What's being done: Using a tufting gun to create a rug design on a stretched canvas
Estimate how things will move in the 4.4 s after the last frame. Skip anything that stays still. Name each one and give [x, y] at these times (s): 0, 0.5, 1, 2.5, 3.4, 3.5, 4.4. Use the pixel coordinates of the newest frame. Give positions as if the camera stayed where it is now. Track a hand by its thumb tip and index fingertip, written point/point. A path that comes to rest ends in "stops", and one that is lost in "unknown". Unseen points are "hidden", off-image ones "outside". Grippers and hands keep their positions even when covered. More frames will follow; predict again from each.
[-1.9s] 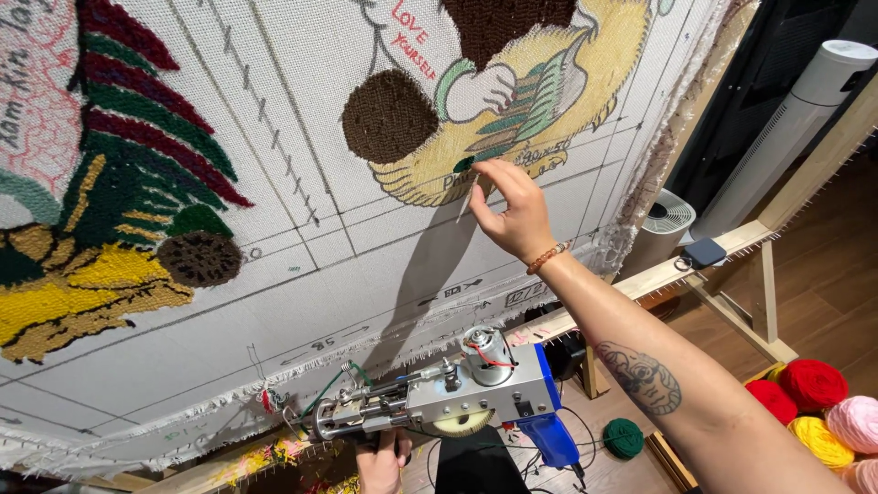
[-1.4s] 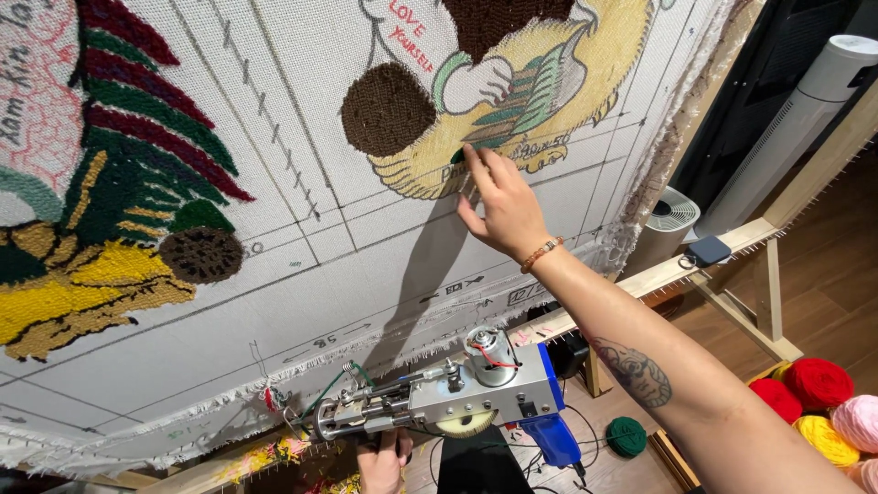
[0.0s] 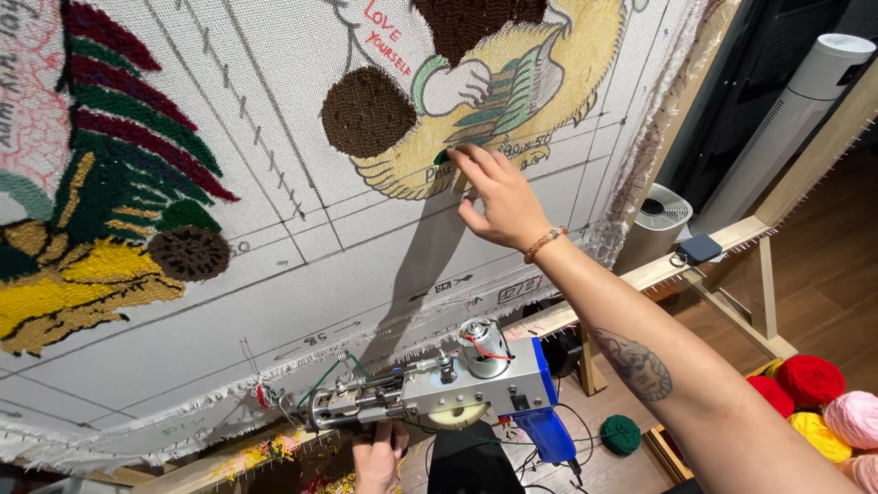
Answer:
silver and blue tufting gun: [466, 390] [501, 325] [643, 285] [670, 284] [566, 288] [569, 294] [627, 293]
green yarn strand: [339, 361] [370, 299] [464, 237] [551, 351] [747, 241] [711, 240] [477, 239]
left hand: [388, 414]/[391, 447] [428, 362]/[437, 370] [524, 309]/[529, 322] [554, 313]/[564, 305] [497, 308]/[504, 313] [500, 311]/[506, 318] [524, 310]/[520, 307]
right hand: [466, 200]/[453, 154] [625, 263]/[566, 294] [683, 344]/[680, 335] [545, 404]/[547, 403] [791, 201]/[785, 208] unknown

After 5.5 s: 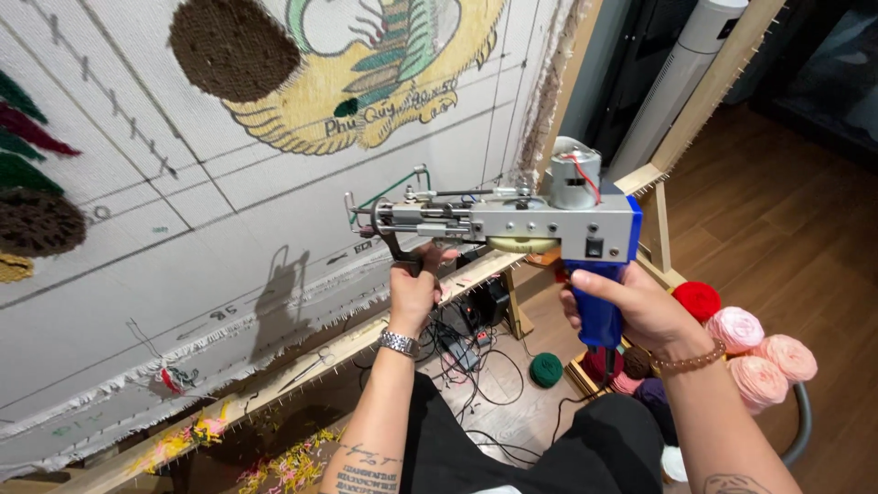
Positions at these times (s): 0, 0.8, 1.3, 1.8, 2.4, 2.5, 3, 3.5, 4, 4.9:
silver and blue tufting gun: [535, 225] [554, 207] [524, 178] [513, 174] [496, 169] [494, 168] [501, 170] [508, 171] [479, 160] [424, 165]
green yarn strand: [395, 185] [442, 257] [438, 226] [433, 226] [424, 224] [423, 223] [426, 224] [429, 225] [421, 221] [397, 214]
left hand: [435, 251]/[438, 254] [444, 223]/[442, 211] [419, 187]/[416, 168] [412, 190]/[408, 169] [403, 178]/[398, 158] [403, 177]/[398, 157] [407, 181]/[402, 157] [411, 182]/[405, 159] [395, 171]/[394, 154] [359, 158]/[363, 155]
right hand: [572, 281]/[561, 268] [567, 265]/[577, 270] [534, 237]/[543, 241] [521, 234]/[526, 240] [501, 225]/[506, 234] [500, 226]/[504, 233] [509, 228]/[513, 230] [518, 233]/[523, 232] [486, 224]/[493, 234] [417, 222]/[428, 250]

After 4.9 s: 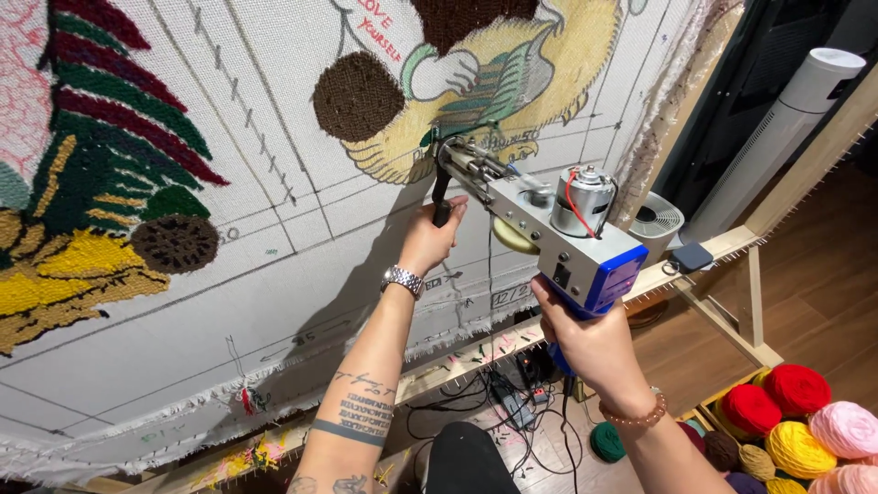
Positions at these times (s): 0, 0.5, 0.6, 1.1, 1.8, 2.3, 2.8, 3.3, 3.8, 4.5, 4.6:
silver and blue tufting gun: [535, 222] [542, 216] [558, 221] [636, 253] [630, 260] [611, 247] [546, 225] [530, 217] [542, 205] [649, 251] [662, 255]
green yarn strand: [491, 263] [481, 251] [494, 257] [537, 290] [536, 295] [523, 289] [496, 269] [492, 255] [475, 250] [547, 275] [546, 279]
left hand: [461, 207]/[464, 205] [463, 200]/[469, 190] [473, 211]/[477, 192] [545, 251]/[544, 249] [546, 257]/[546, 255] [534, 248]/[532, 247] [502, 219]/[493, 210] [493, 210]/[486, 201] [500, 198]/[490, 192] [558, 235]/[554, 231] [565, 239]/[563, 237]
right hand: [538, 283]/[548, 314] [539, 277]/[550, 310] [556, 284]/[568, 315] [647, 331]/[656, 323] [645, 337]/[648, 313] [622, 322]/[626, 314] [549, 295]/[557, 315] [531, 283]/[539, 307] [542, 270]/[549, 285] [660, 324]/[668, 309] [670, 328]/[681, 322]

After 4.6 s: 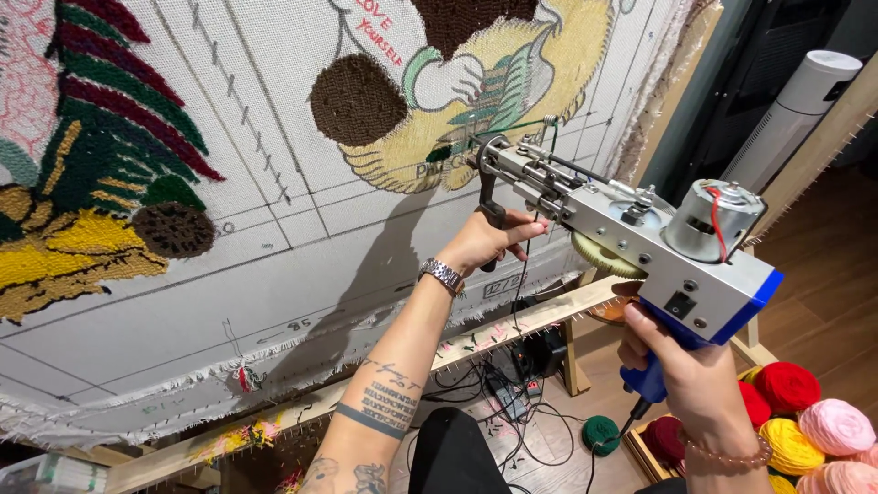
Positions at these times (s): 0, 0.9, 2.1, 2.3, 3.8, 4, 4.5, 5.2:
silver and blue tufting gun: [628, 244] [570, 223] [550, 196] [588, 211] [658, 258] [648, 260] [634, 263] [610, 253]
green yarn strand: [524, 268] [502, 261] [491, 238] [527, 248] [562, 269] [558, 272] [538, 272] [532, 276]
left hand: [542, 229]/[542, 229] [510, 220]/[508, 217] [503, 192]/[500, 196] [521, 210]/[504, 195] [449, 161]/[468, 168] [446, 152]/[456, 158] [476, 204]/[480, 202] [537, 249]/[534, 248]
right hand: [629, 311]/[641, 306] [572, 291]/[580, 296] [546, 258]/[548, 260] [592, 281]/[602, 281] [660, 331]/[672, 335] [647, 335]/[660, 338] [635, 337]/[644, 338] [610, 320]/[621, 317]

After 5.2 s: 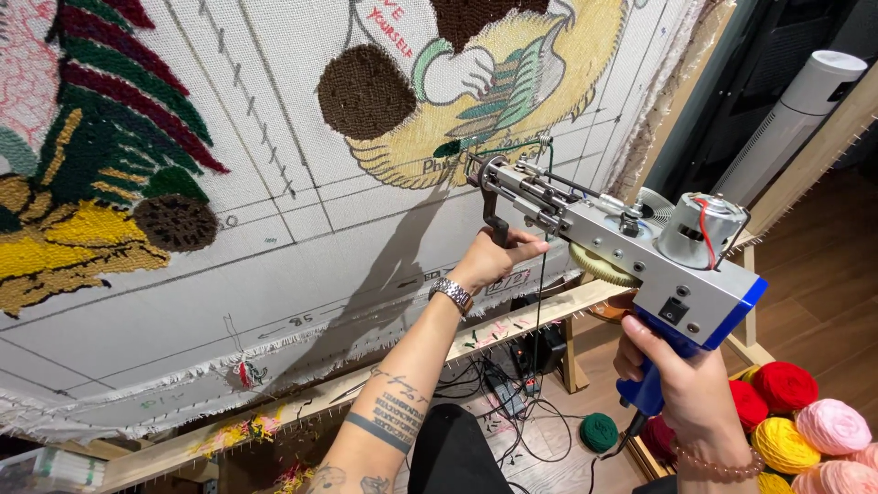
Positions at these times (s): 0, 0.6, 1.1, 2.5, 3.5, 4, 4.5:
silver and blue tufting gun: [624, 252] [620, 249] [617, 244] [533, 207] [545, 193] [620, 230] [634, 241]
green yarn strand: [542, 274] [530, 275] [526, 274] [493, 249] [504, 234] [539, 258] [551, 271]
left hand: [548, 248]/[543, 246] [540, 241]/[526, 223] [538, 238]/[536, 244] [497, 202]/[492, 202] [506, 188]/[501, 191] [549, 222]/[550, 225] [559, 240]/[558, 232]
right hand: [626, 321]/[636, 318] [623, 321]/[633, 314] [621, 318]/[632, 314] [525, 272]/[531, 277] [536, 255]/[544, 268] [627, 302]/[629, 290] [641, 320]/[648, 311]

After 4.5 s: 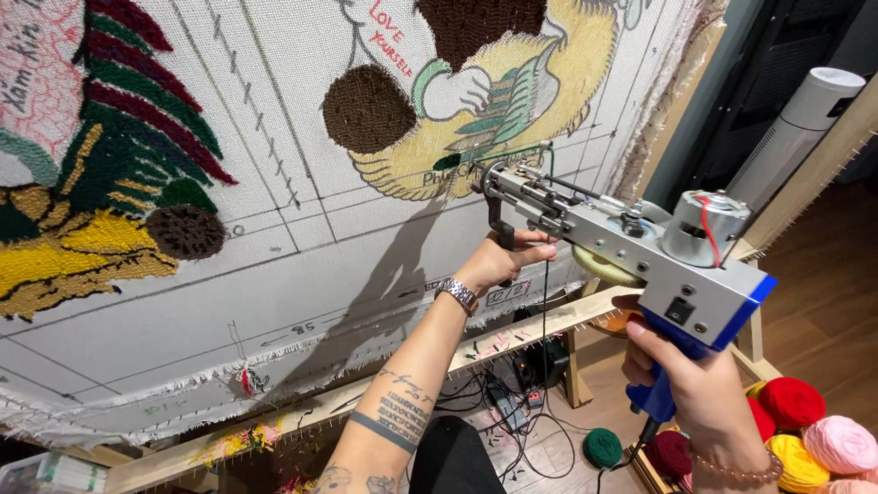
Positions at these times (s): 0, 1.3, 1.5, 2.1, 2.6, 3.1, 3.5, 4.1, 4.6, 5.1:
silver and blue tufting gun: [624, 252] [534, 208] [535, 207] [544, 197] [614, 230] [632, 248] [615, 243] [565, 215] [532, 212] [540, 201]
green yarn strand: [546, 281] [500, 256] [498, 251] [500, 242] [519, 264] [535, 280] [520, 275] [504, 261] [492, 251] [478, 241]
left hand: [553, 251]/[553, 243] [503, 210]/[497, 208] [500, 211]/[499, 208] [506, 197]/[508, 198] [536, 224]/[543, 226] [557, 247]/[556, 245] [548, 244]/[547, 242] [520, 218]/[514, 219] [502, 205]/[496, 212] [503, 196]/[502, 202]
right hand: [630, 329]/[636, 320] [527, 270]/[527, 271] [528, 268]/[530, 268] [537, 257]/[537, 258] [613, 304]/[618, 301] [634, 327]/[642, 318] [617, 316]/[618, 303] [565, 285]/[562, 272] [526, 266]/[525, 264] [528, 257]/[525, 256]

